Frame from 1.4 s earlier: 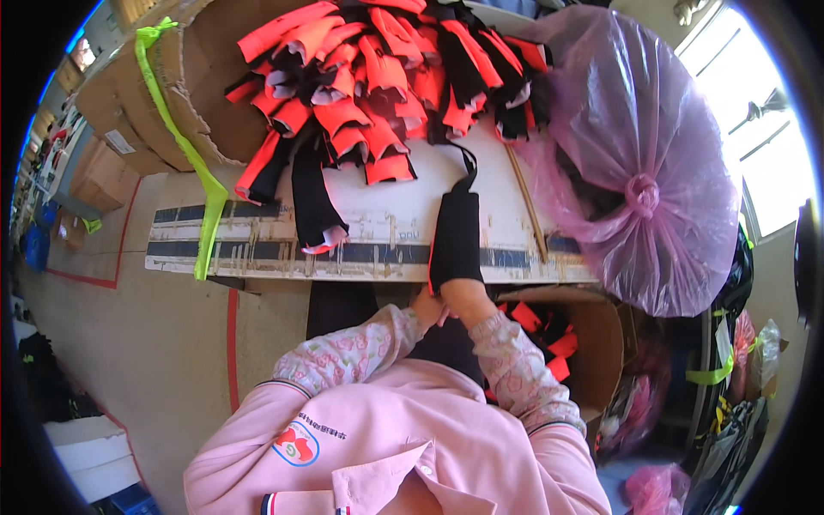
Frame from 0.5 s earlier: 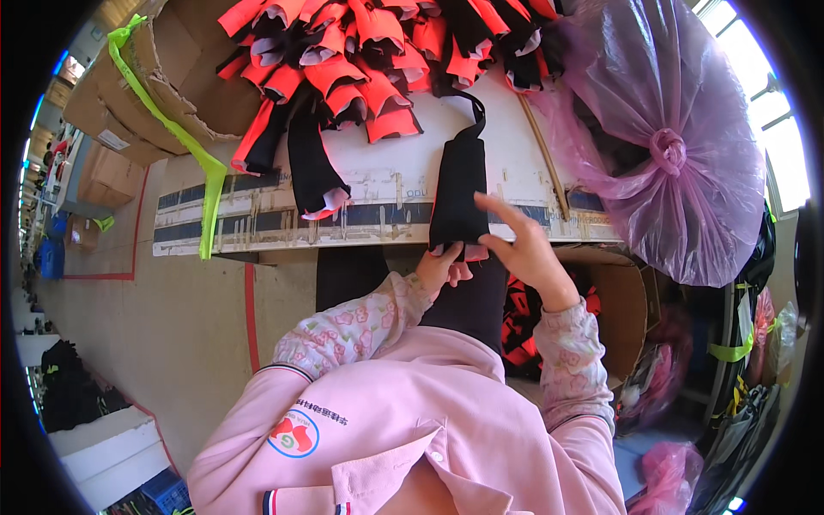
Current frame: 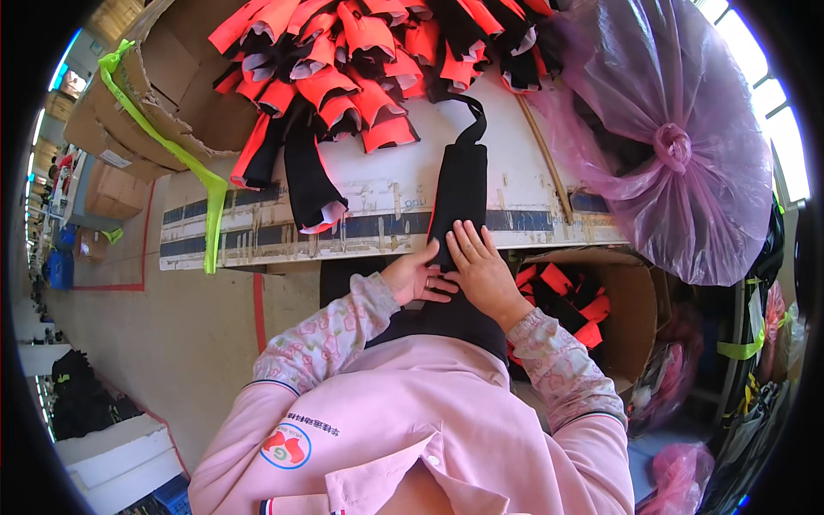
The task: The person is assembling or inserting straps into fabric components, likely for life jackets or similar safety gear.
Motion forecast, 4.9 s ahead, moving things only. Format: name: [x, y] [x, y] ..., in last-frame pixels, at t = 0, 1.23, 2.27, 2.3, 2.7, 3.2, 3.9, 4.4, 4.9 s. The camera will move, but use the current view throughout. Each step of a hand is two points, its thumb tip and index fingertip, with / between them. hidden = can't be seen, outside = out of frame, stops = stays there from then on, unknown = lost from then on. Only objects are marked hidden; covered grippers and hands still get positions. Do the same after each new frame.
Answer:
black and orange fabric strap sleeve: [460, 200] [471, 205] [542, 247] [566, 258] [629, 355] hidden hidden hidden hidden
black and orange fabric strap sleeve: [312, 178] [312, 178] [312, 178] [312, 178] [308, 177] [299, 179] [282, 186] stops
black and orange fabric strap sleeve: [465, 22] [465, 22] [465, 22] [465, 22] [465, 22] [465, 22] [451, 45] [461, 218] [448, 215]
left hand: [439, 246]/[450, 259] [469, 261]/[472, 278] [466, 241]/[477, 220] [462, 250]/[470, 232] [313, 217]/[288, 179] [280, 232]/[280, 192] [417, 217]/[414, 196] [450, 275]/[444, 218] [419, 256]/[427, 250]
right hand: [454, 273]/[454, 235] [482, 269]/[479, 248] [564, 296]/[570, 275] [595, 299]/[601, 278] [674, 336]/[679, 327] [504, 213]/[499, 196] [485, 85]/[479, 67] [482, 267]/[492, 228] [470, 259]/[466, 219]

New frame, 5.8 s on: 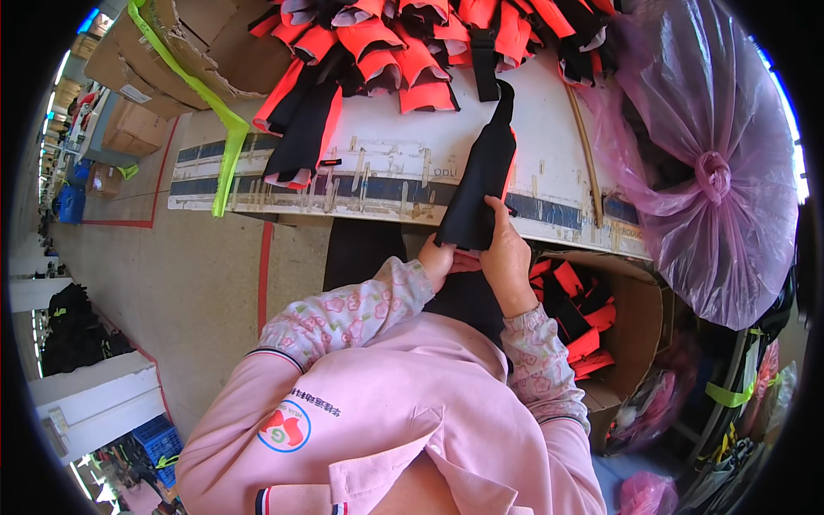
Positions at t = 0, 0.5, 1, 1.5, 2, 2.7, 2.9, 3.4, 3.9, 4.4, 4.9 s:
black and orange fabric strap sleeve: [479, 188] [487, 154] [485, 188] [487, 189] [479, 203] [496, 192] [497, 193] [495, 193] [494, 195] [490, 190] [504, 193]
wooden stick: [586, 153] [586, 153] [586, 153] [586, 153] [586, 153] [587, 148] [587, 148] [515, 314] [506, 266] [492, 270] [506, 264]
left hand: [463, 230]/[475, 237] [489, 173]/[503, 184] [469, 232]/[480, 236] [475, 228]/[488, 234] [474, 234]/[484, 234] [483, 235]/[501, 240] [485, 234]/[501, 241] [489, 235]/[505, 241] [499, 252]/[506, 256] stops
right hand: [491, 244]/[496, 202] [512, 138]/[516, 131] [500, 235]/[492, 199] [497, 238]/[495, 201] [462, 178]/[503, 137] [596, 188]/[600, 176] [600, 189]/[602, 178] [550, 384]/[541, 380] [510, 288]/[506, 303] [503, 306]/[490, 318] [500, 276]/[489, 285]

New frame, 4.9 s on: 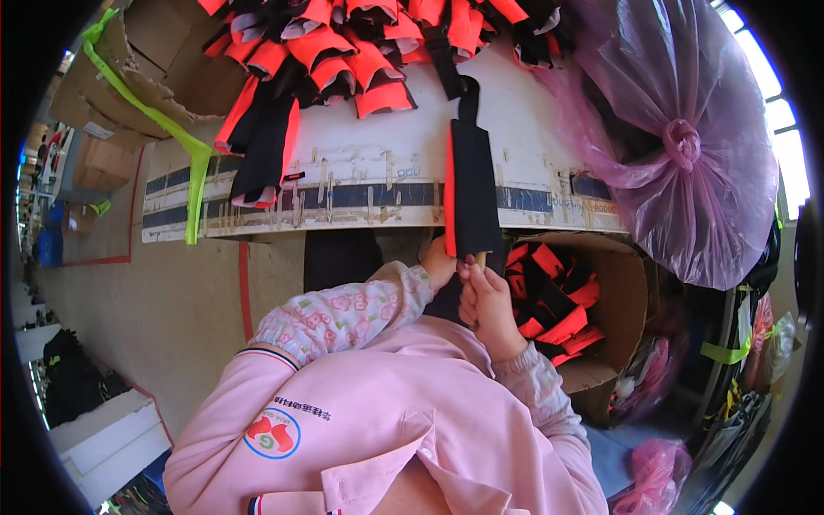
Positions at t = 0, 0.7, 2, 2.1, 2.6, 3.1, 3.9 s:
black and orange fabric strap sleeve: [471, 188] [430, 139] [466, 158] [466, 156] [471, 164] [471, 164] [467, 181]
wooden stick: [480, 259] [522, 257] [539, 90] stops
gray foam insert: hidden hidden [474, 290] [481, 292] [480, 236] [471, 224] hidden
left hand: [469, 241]/[480, 249] [444, 191]/[460, 196] [448, 208]/[471, 215] [444, 208]/[472, 204] [455, 207]/[472, 214] [463, 198]/[491, 208] [467, 246]/[476, 245]
right hand: [477, 270]/[467, 280] [539, 311]/[539, 309] [531, 340]/[536, 336] [529, 348]/[533, 343] [513, 291]/[515, 282] [477, 274]/[471, 238] [466, 261]/[473, 258]

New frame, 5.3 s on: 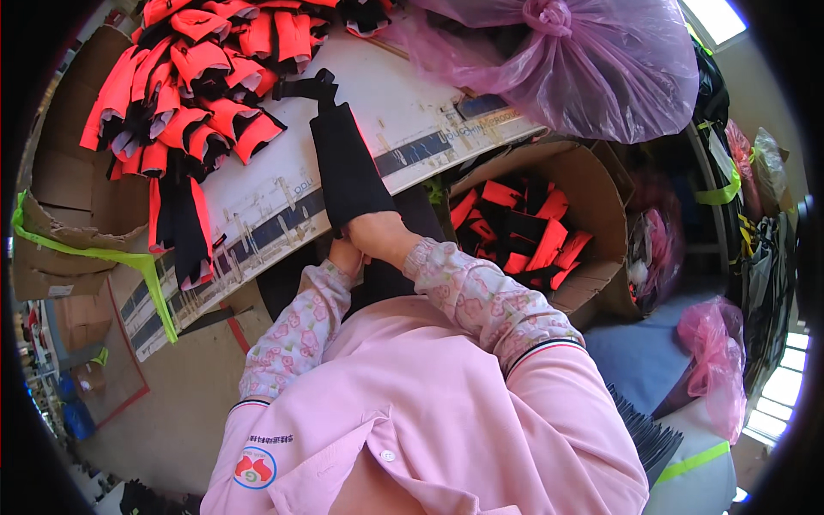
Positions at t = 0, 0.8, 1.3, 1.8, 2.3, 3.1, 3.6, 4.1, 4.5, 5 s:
black and orange fabric strap sleeve: [349, 167] [342, 172] [333, 174] [340, 197] [414, 194] hidden hidden hidden hidden hidden
black and orange fabric strap sleeve: hidden hidden hidden hidden hidden [188, 92] [348, 191] [343, 184] [341, 179] [339, 186]
left hand: [364, 237]/[364, 230] [366, 223]/[378, 228] [344, 220]/[358, 223] [366, 235]/[369, 237] [369, 242]/[376, 236] [207, 136]/[201, 129] [377, 243]/[376, 226] [363, 244]/[375, 225] [359, 232]/[363, 225] [358, 239]/[364, 232]
right hand: [354, 238]/[357, 242] [378, 234]/[352, 210] [362, 245]/[348, 220] [296, 170]/[296, 128] [438, 175]/[428, 154] [461, 197]/[453, 176] [371, 188]/[364, 157] [386, 233]/[362, 200] [384, 221]/[365, 200] [388, 230]/[362, 195]

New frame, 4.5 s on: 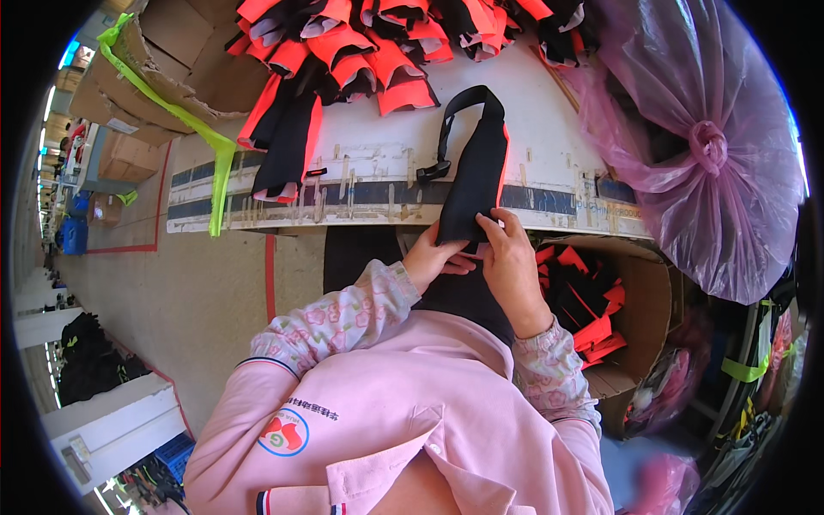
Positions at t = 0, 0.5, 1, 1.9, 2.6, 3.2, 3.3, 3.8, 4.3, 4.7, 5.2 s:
black and orange fabric strap sleeve: [475, 183] [467, 186] [471, 182] [483, 191] [489, 184] [490, 189] [492, 188] [488, 187] [491, 186] [472, 183] [479, 177]
wooden stick: [565, 93] [565, 93] [565, 93] [565, 93] [585, 120] [518, 317] [524, 312] [500, 259] [513, 264] [498, 251] [510, 283]
left hand: [462, 239]/[468, 233] [454, 243]/[462, 239] [470, 230]/[476, 225] [478, 236]/[489, 231] [481, 234]/[495, 234] [482, 243]/[493, 236] [483, 245]/[495, 241] [491, 254]/[498, 254] [489, 250]/[503, 249] [486, 250]/[499, 249] [487, 235]/[499, 238]
right hand: [494, 246]/[489, 217] [488, 252]/[487, 210] [490, 241]/[491, 197] [457, 186]/[478, 147] [607, 174]/[610, 169] [549, 389]/[547, 399] [544, 380]/[542, 392] [502, 287]/[500, 307] [526, 289]/[520, 314] [510, 275]/[510, 301] [520, 337]/[504, 352]

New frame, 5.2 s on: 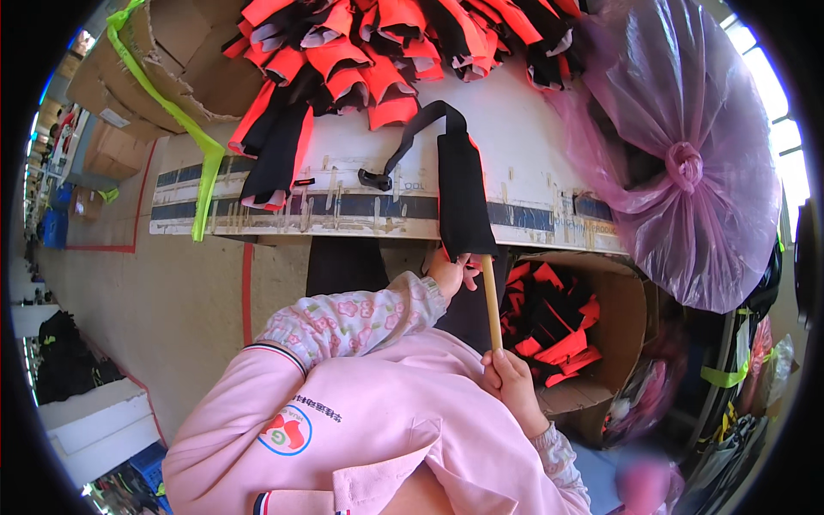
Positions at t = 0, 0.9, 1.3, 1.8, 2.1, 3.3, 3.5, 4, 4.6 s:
black and orange fabric strap sleeve: [463, 193] [474, 197] [434, 145] [469, 178] [468, 179] [468, 169] [470, 176] [480, 184] [477, 201]
wooden stick: [492, 296] [483, 265] [491, 268] [568, 175] stops
gray foam insert: hidden hidden hidden hidden hidden [484, 279] [472, 247] [458, 257] hidden
left hand: [468, 249]/[480, 253] [468, 252]/[475, 253] [441, 203]/[453, 204] [462, 229]/[473, 234] [461, 231]/[470, 235] [463, 217]/[474, 219] [457, 225]/[476, 229] [465, 232]/[481, 221] [468, 257]/[476, 245]
right hand: [501, 348]/[486, 362] [478, 289]/[467, 301] [524, 333]/[523, 334] [607, 198]/[612, 192] [599, 140]/[602, 133] [522, 333]/[528, 319] [505, 304]/[521, 290] [474, 268]/[472, 245] [460, 270]/[460, 273]

